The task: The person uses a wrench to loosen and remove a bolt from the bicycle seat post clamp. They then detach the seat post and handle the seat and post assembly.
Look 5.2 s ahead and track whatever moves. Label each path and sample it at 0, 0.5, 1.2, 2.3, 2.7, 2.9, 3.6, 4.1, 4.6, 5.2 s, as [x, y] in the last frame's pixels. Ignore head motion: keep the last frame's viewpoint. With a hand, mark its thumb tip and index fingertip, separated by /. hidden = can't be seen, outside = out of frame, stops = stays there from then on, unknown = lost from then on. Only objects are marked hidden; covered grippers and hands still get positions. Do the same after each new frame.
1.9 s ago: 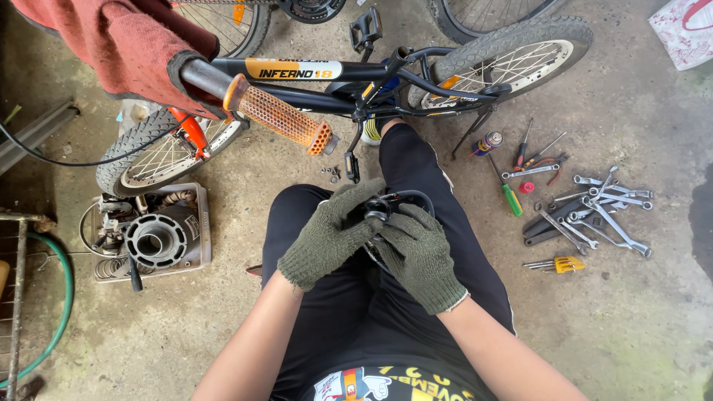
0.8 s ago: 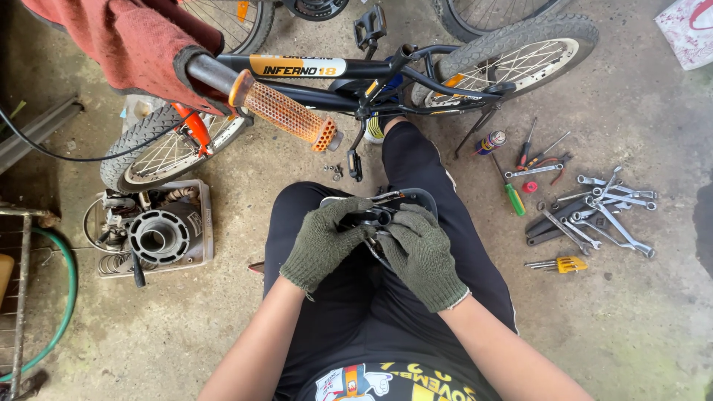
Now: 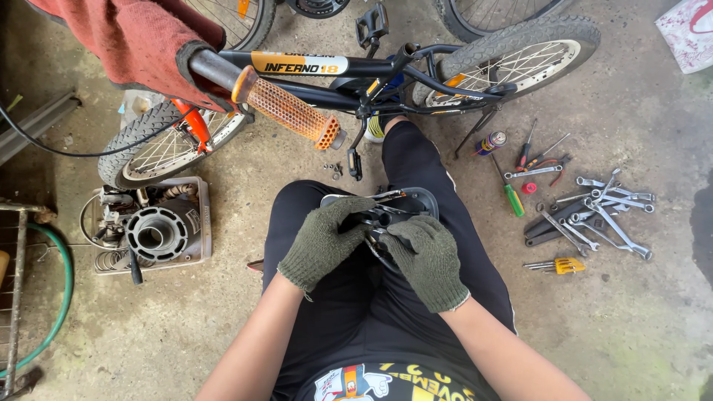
left hand: [371, 228]/[370, 203] [378, 233]/[383, 201] [384, 231]/[389, 201] [384, 241]/[394, 202] [380, 237]/[389, 203] stops
right hand: [391, 229]/[393, 207] [383, 227]/[390, 218] [401, 237]/[392, 219] [398, 236]/[393, 217] [404, 242]/[399, 222] [403, 242]/[399, 223] [398, 236]/[393, 222] [397, 236]/[387, 217] [396, 234]/[388, 215] [381, 237]/[386, 201]

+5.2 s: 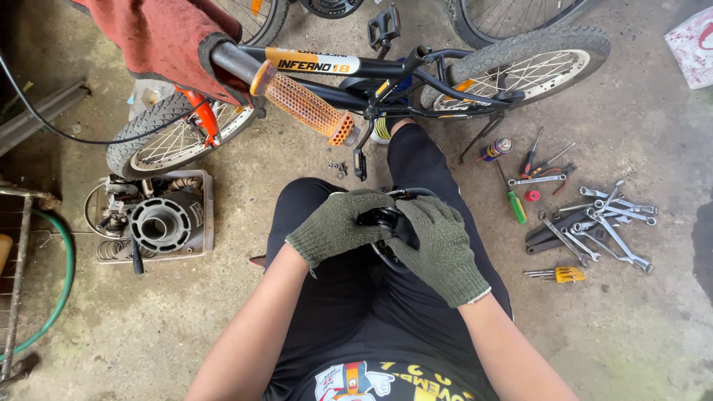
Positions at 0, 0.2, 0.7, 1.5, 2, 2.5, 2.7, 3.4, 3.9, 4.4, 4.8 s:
black metal seat clamp: [384, 218] [382, 219] [383, 219] [381, 220] [375, 226] [374, 228] [373, 229] [368, 222] [367, 219] [370, 215] [355, 212]
left hand: [388, 238]/[393, 203] [389, 237]/[394, 203] [390, 236]/[395, 204] [386, 230]/[397, 206] [382, 240]/[384, 213] [383, 238]/[384, 216] [386, 235]/[381, 212] [387, 234]/[371, 222] [384, 229]/[373, 210] [385, 230]/[375, 214] [375, 224]/[367, 210]
right hand: [389, 239]/[396, 203] [389, 239]/[398, 202] [397, 228]/[403, 211] [399, 222]/[399, 203] [397, 217]/[400, 205] [382, 214]/[389, 198] [392, 219]/[389, 206] [393, 224]/[399, 221] [401, 220]/[405, 192] [407, 202]/[405, 179] [409, 209]/[410, 195]

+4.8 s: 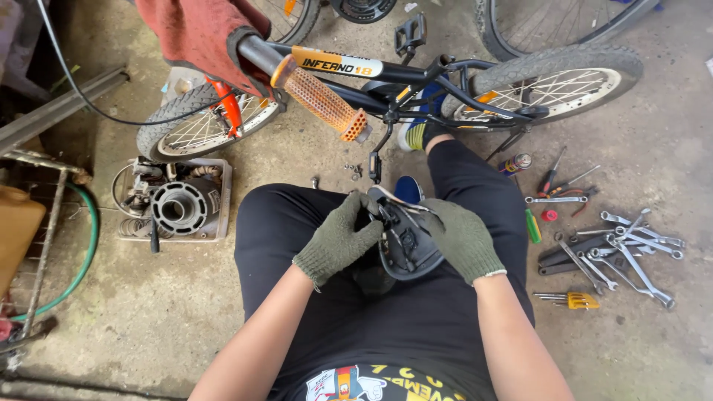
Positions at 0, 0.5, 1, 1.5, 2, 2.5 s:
black bicycle saddle: [403, 235] [410, 203] [408, 199] [402, 194] [389, 198] [388, 190]
black metal seat clamp: [368, 213] [359, 207] [329, 161] [351, 151] [357, 142] [365, 143]
left hand: [386, 227]/[379, 212] [387, 213]/[372, 198] [346, 164]/[339, 150] [358, 161]/[356, 150] [363, 151]/[361, 138] [371, 153]/[369, 140]
right hand: [422, 215]/[424, 201] [436, 195]/[439, 182] [434, 187]/[435, 191] [425, 195]/[425, 197] [406, 196]/[408, 190] [405, 193]/[407, 190]

